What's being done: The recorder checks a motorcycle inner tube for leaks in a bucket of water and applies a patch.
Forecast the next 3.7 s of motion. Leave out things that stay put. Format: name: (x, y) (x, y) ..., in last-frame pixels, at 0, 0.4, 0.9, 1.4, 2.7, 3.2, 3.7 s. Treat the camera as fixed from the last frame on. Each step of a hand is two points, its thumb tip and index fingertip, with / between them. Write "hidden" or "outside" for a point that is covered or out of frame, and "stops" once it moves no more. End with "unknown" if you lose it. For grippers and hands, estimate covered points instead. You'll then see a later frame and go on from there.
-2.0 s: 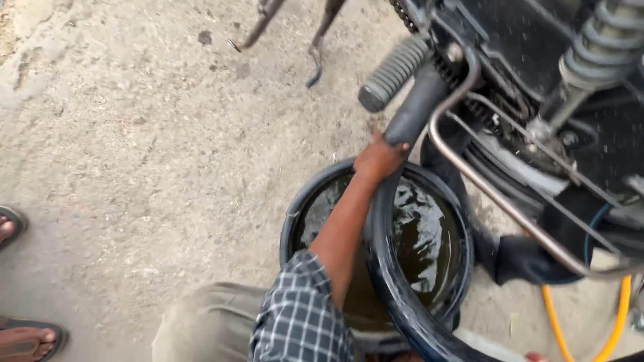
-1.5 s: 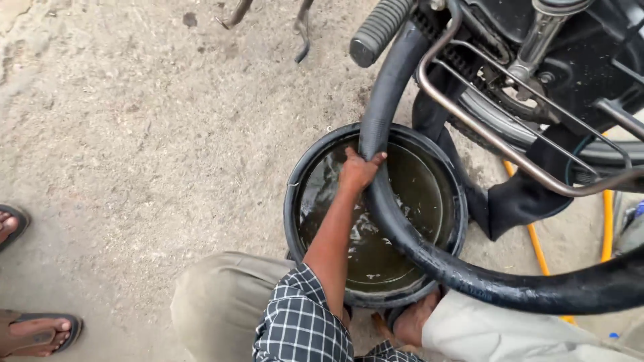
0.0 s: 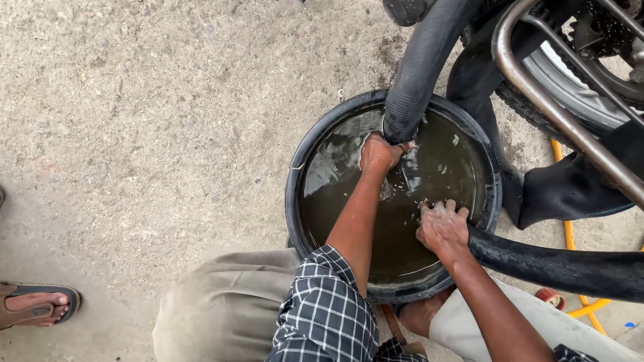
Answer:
black inflated inner tube: (413, 196) (413, 197) (425, 218) (461, 236) (438, 275) (430, 237) (419, 218)
left hand: (412, 147)/(381, 140) (413, 150)/(383, 147) (411, 150)/(385, 134) (394, 126)/(359, 113) (394, 143)/(357, 133) (410, 139)/(365, 125) (417, 145)/(380, 127)
right hand: (426, 226)/(427, 209) (423, 231)/(426, 215) (433, 243)/(435, 215) outside unknown

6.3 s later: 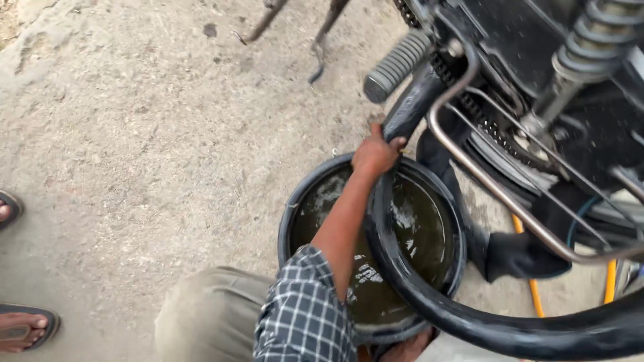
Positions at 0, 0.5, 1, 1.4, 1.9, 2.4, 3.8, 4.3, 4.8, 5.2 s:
black inflated inner tube: (418, 297) (422, 284) (396, 255) (395, 250) (396, 247) (398, 242) (555, 257) stops
flat black inner tube with blue stripe: (523, 253) (523, 253) (523, 253) (523, 253) (523, 253) (523, 253) (523, 253) (523, 253) (523, 253) (566, 253)
left hand: (402, 135)/(375, 121) (385, 183)/(354, 171) (371, 190)/(341, 175) (368, 192)/(347, 179) (368, 192)/(354, 186) (369, 196)/(355, 189) (322, 199)/(325, 172) (283, 225)/(281, 205) (276, 235)/(272, 213) (268, 248)/(264, 229)

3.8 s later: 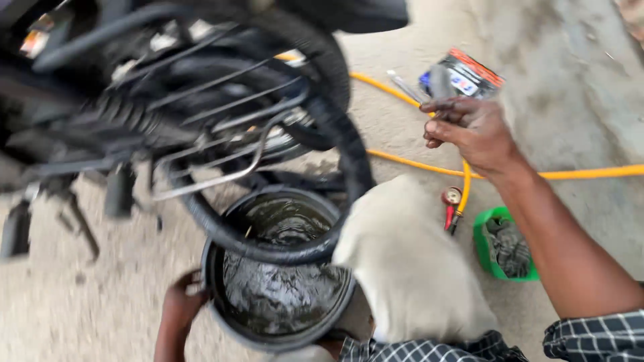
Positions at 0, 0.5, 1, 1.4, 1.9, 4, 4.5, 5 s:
black inflated inner tube: (354, 171) (354, 171) (354, 171) (354, 171) (354, 171) (325, 234) (311, 248) (307, 247)
flat black inner tube with blue stripe: (302, 181) (302, 181) (302, 181) (339, 152) (330, 153) (301, 159) stops
left hand: (209, 287)/(200, 270) (239, 321)/(229, 309) (248, 330)/(236, 320) (256, 343)/(246, 334) (254, 342)/(242, 332) (253, 229)/(238, 218) (242, 226)/(239, 222) (239, 225)/(236, 221)
right hand: (431, 127)/(425, 110) (421, 211)/(422, 206) (360, 202)/(369, 176) (333, 195)/(335, 193) (323, 213)/(316, 215) unknown

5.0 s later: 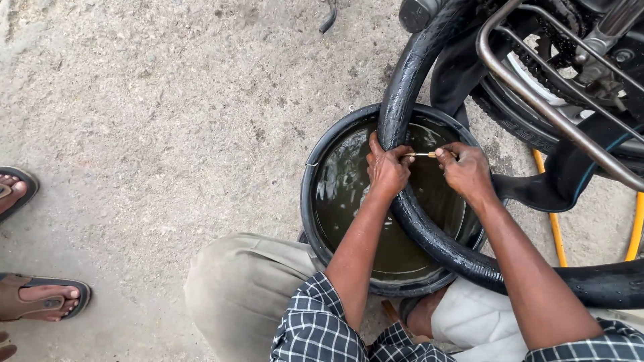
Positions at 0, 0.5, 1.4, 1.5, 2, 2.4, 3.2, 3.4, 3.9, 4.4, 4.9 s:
right hand: (438, 150)/(440, 152) (424, 150)/(427, 154) (421, 148)/(436, 142) (420, 151)/(428, 150) (416, 160)/(423, 143) (419, 150)/(427, 145) (423, 151)/(422, 143) (425, 151)/(427, 152) (428, 155)/(426, 152) (425, 154)/(422, 150) (422, 162)/(417, 152)

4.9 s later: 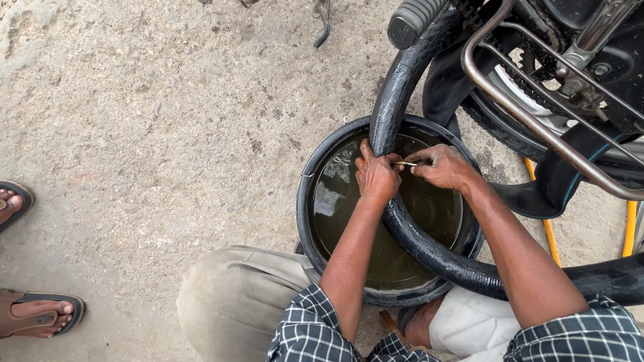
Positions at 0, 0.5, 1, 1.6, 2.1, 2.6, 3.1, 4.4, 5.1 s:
black inflated inner tube: (433, 256) (440, 255) (472, 247) (472, 227) (499, 239) (582, 301) (571, 292) (554, 196) (531, 182)
small yellow-handled valve tool: (410, 164) (422, 162) outside (529, 278) hidden hidden hidden hidden hidden
left hand: (401, 168)/(402, 159) (403, 166)/(403, 157) (381, 176)/(375, 143) (398, 258)/(415, 228) (415, 247)/(428, 232) (527, 256)/(520, 222) (452, 310)/(450, 239) (476, 94)/(463, 67) (448, 94)/(484, 111)
right hand: (412, 171)/(408, 160) (426, 166)/(427, 163) outside (531, 279)/(527, 277) (551, 276)/(551, 272) (601, 347)/outside outside (576, 261)/(568, 228) (540, 247)/(535, 214)

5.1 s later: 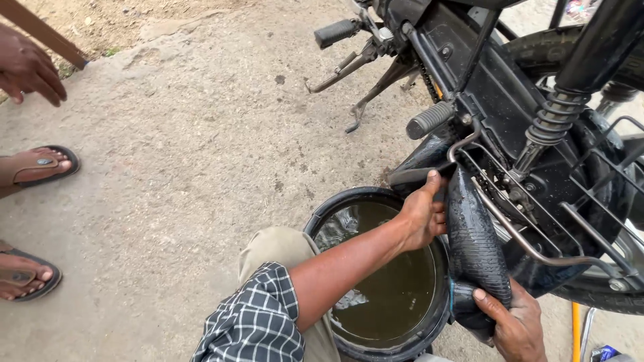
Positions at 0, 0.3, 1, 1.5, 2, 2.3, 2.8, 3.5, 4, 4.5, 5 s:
black inflated inner tube: (475, 241) (462, 234) (461, 230) (459, 229) (444, 232) (449, 234) (462, 236) (461, 238) (453, 229) (460, 233) (460, 233)
left hand: (434, 174)/(452, 192) (444, 182)/(467, 190) (432, 176)/(455, 184) (431, 177)/(451, 185) (417, 181)/(435, 187) (425, 180)/(440, 187) (438, 176)/(461, 189) (438, 183)/(460, 196) (434, 179)/(454, 193) (446, 183)/(466, 189) (440, 181)/(463, 197)
right hand: (479, 292)/(478, 273) (483, 264)/(501, 230) (465, 241)/(460, 219) (468, 246)/(462, 227) (484, 248)/(486, 225) outside (418, 319)/(423, 306) (457, 297)/(461, 308) (573, 319)/(587, 281) (563, 280)/(564, 272) outside

